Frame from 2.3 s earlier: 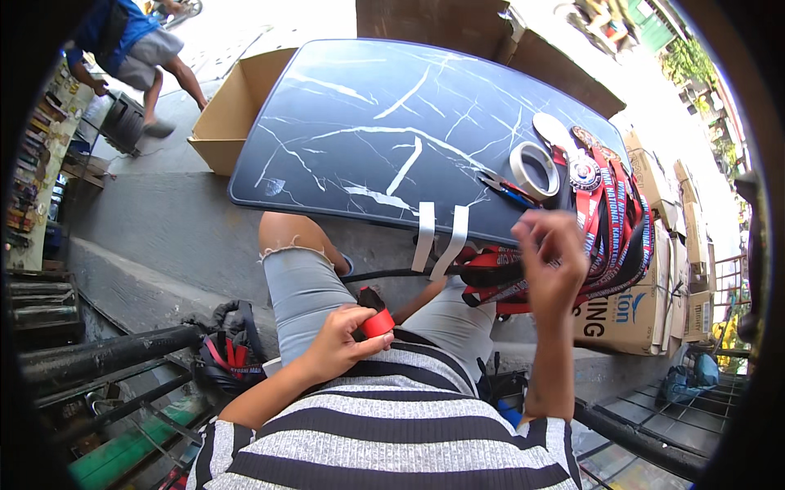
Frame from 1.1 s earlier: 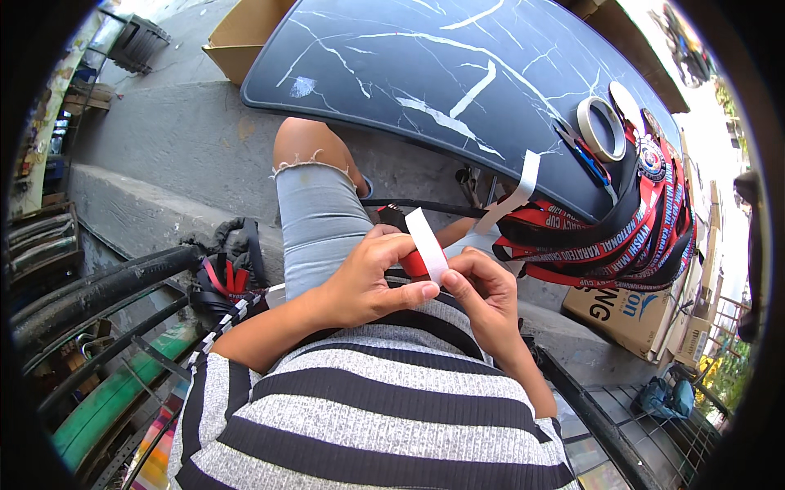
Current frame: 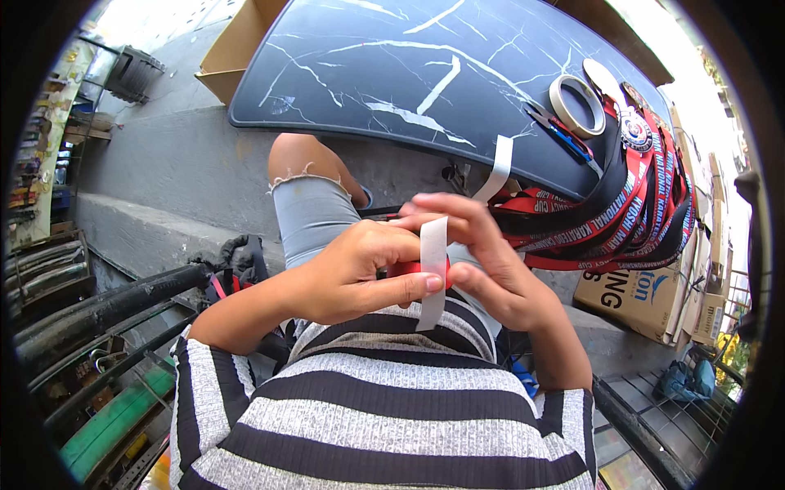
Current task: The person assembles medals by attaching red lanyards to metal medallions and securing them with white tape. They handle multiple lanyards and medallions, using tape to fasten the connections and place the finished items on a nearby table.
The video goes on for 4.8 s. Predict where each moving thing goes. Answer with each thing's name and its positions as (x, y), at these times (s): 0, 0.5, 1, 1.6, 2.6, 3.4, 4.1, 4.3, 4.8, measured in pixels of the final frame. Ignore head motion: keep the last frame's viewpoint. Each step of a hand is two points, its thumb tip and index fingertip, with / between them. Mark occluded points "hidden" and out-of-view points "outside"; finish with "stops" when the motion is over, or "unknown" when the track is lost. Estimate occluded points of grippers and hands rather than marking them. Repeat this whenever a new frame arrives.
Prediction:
bunch of medals with red lanyards: (415, 268) (404, 270) (392, 286) (409, 276) (435, 303) (428, 301) (435, 291) (434, 286) (425, 271)
strip of white tape: (433, 272) (409, 265) (414, 280) (406, 291) (427, 309) (434, 272) (446, 272) (446, 270) (460, 282)
left hand: (439, 287)/(433, 284) (404, 294)/(395, 275) (410, 305)/(407, 229) (404, 297)/(397, 273) (397, 324)/(411, 301) (431, 328)/(431, 245) (434, 310)/(428, 292) (437, 303)/(435, 284) (450, 291)/(451, 283)
right hand: (443, 278)/(424, 199) (446, 311)/(437, 276) (453, 330)/(416, 286) (443, 314)/(426, 268) (428, 276)/(432, 310) (445, 255)/(442, 253) (451, 262)/(447, 251) (450, 264)/(444, 253) (462, 296)/(459, 276)

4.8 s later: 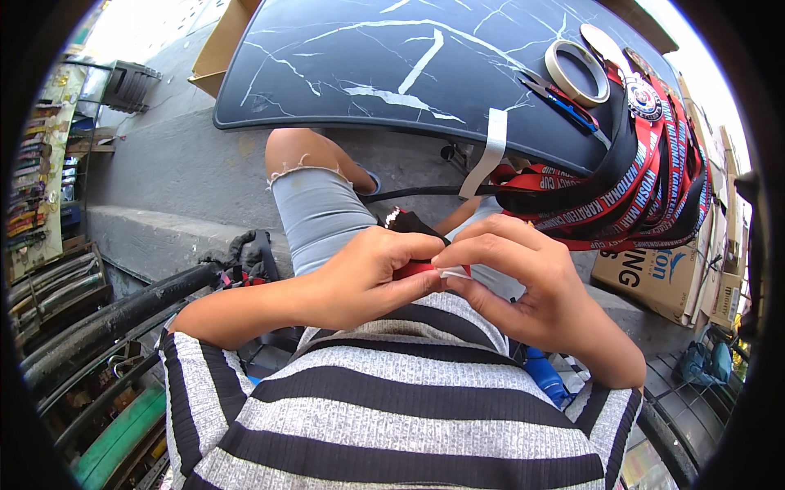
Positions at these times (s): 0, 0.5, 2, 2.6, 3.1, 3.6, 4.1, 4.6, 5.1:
bunch of medals with red lanyards: (420, 260) (403, 259) (407, 241) (462, 224) (476, 308) (395, 286) (391, 271) (395, 263) (406, 272)
strip of white tape: (451, 272) (433, 265) (428, 236) hidden hidden (399, 296) (394, 277) (398, 270) (408, 279)
left hand: (446, 280)/(449, 271) (430, 271)/(430, 265) (453, 281)/(428, 264) (402, 234)/(428, 151) (440, 281)/(480, 246) (402, 264)/(414, 210) (389, 264)/(400, 217) (392, 265)/(392, 203) (402, 273)/(417, 214)
right hand: (456, 286)/(451, 266) (441, 329)/(452, 275) (456, 300)/(551, 249) (447, 264)/(463, 115) (596, 200)/(655, 125) (444, 181)/(489, 114) (407, 143)/(445, 81) (446, 147)/(482, 94) (458, 151)/(492, 102)

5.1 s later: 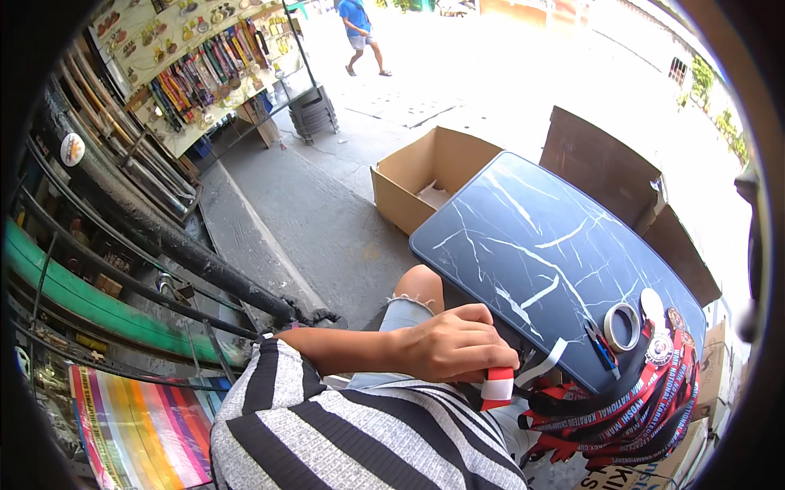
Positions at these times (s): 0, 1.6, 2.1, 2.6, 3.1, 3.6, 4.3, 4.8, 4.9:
bunch of medals with red lanyards: (498, 386) (484, 386) (507, 372) (494, 352) (498, 333) (537, 322) (515, 322) (513, 337) (514, 337)
strip of white tape: (497, 390) (484, 390) (509, 372) (498, 356) hidden hidden hidden hidden hidden
left hand: (494, 387)/(518, 364) (488, 387)/(508, 361) (501, 372)/(521, 341) (479, 360)/(500, 315) (420, 389)/(494, 332) (478, 410)/(500, 392) (490, 389)/(496, 385) (491, 402)/(504, 373) (490, 403)/(503, 373)
right hand: (532, 350)/(562, 330) (547, 369)/(570, 348) (598, 455)/(645, 368) (482, 373)/(504, 337) (626, 245)/(639, 124) (669, 71)/(666, 56) (523, 381)/(519, 369) (500, 389)/(483, 377) (501, 389)/(483, 377)

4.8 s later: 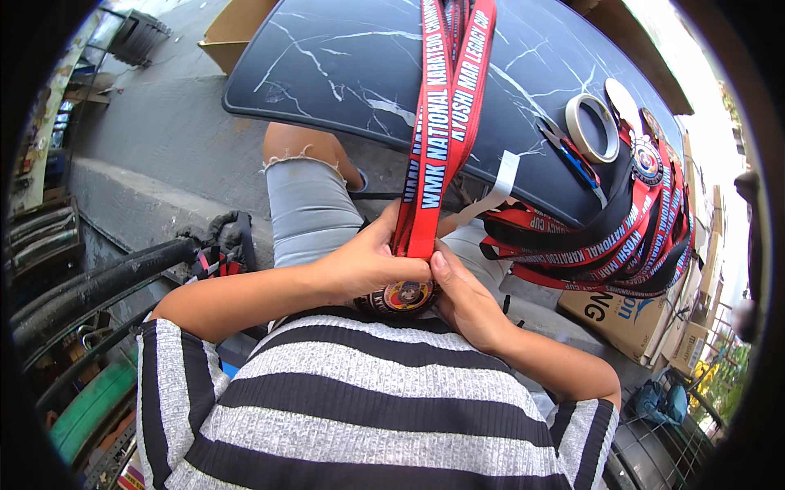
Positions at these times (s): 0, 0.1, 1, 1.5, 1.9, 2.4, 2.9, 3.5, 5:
bunch of medals with red lanyards: (433, 165) (435, 166) (434, 182) (433, 188) (435, 193) (435, 192) (435, 192) (435, 193) (446, 197)
strip of white tape: (497, 194) (497, 194) (497, 194) (497, 194) (497, 194) (497, 194) (497, 194) (516, 197) (429, 249)
left hand: (433, 275)/(439, 219) (432, 280)/(437, 221) (424, 251)/(438, 224) (421, 266)/(441, 240) (423, 258)/(439, 239) (418, 251)/(436, 246) (414, 249)/(440, 240) (422, 239)/(444, 235) (433, 275)/(442, 256)
right hand: (439, 251)/(412, 230) (441, 253)/(412, 230) (437, 234)/(405, 223) (454, 251)/(384, 238) (441, 248)/(388, 240) (427, 227)/(383, 210) (470, 246)/(468, 227) (514, 219)/(510, 217) (432, 244)/(455, 256)

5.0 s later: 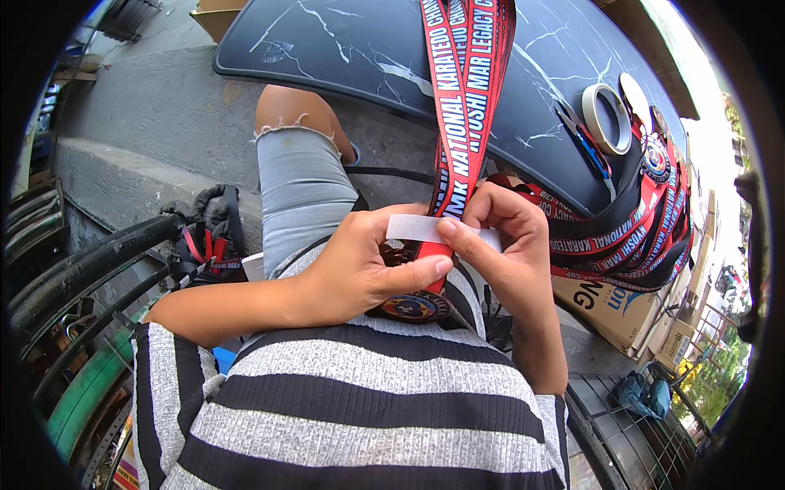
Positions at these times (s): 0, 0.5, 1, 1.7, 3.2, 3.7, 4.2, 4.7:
bunch of medals with red lanyards: (459, 174) (461, 177) (459, 175) (458, 179) (466, 172) (475, 169) (479, 152) (475, 115)
strip of white tape: (439, 229) (442, 232) (439, 235) (440, 243) (440, 251) (441, 252) (461, 255) (471, 215)
left hand: (443, 258)/(450, 237) (438, 237)/(449, 240) (424, 227)/(442, 224) (419, 236)/(422, 238) (421, 233)/(421, 244) (423, 234)/(427, 241) (448, 245)/(471, 232) (438, 187)/(446, 183)
right hand: (444, 224)/(467, 238) (443, 231)/(470, 248) (444, 237)/(467, 248) (450, 250)/(479, 257) (456, 262)/(484, 262) (452, 265)/(485, 262) (472, 266)/(498, 265) (475, 218)/(502, 227)

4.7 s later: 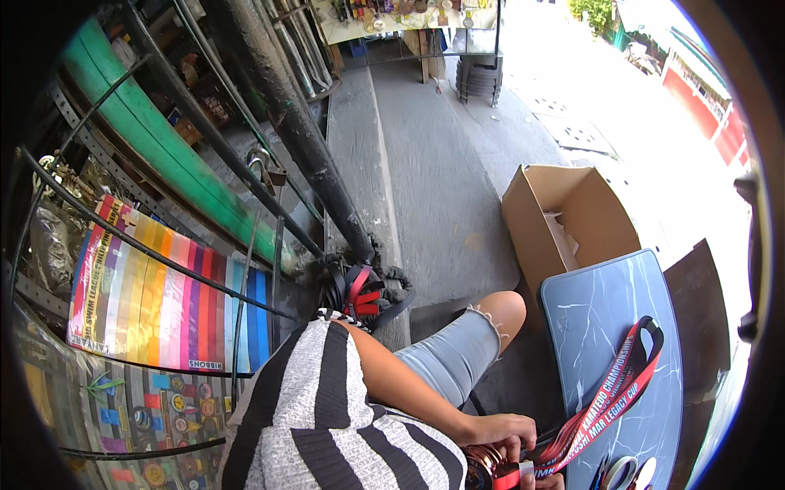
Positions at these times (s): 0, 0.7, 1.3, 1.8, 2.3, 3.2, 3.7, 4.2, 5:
bunch of medals with red lanyards: (577, 435) (614, 403) (559, 424) (550, 426) (538, 437) (533, 441) (535, 458) (549, 460) (525, 474)
strip of white tape: (526, 472) (518, 464) (509, 457) (514, 467) (510, 472) (499, 461) (496, 470) (511, 478) (523, 459)
left hand: (531, 448)/(530, 449) (532, 464)/(527, 452) (507, 454)/(498, 447) (508, 448)/(516, 441) (514, 447)/(514, 443) (511, 445)/(514, 446) (513, 462)/(514, 466) (516, 475)/(513, 449) (520, 473)/(526, 436)
right hand: (525, 475)/(529, 488) (539, 468)/(535, 473) (514, 474)/(517, 466) outside outside (510, 464)/(506, 466) (506, 459)/(505, 460) (509, 466)/(518, 458) (538, 465)/(550, 452)

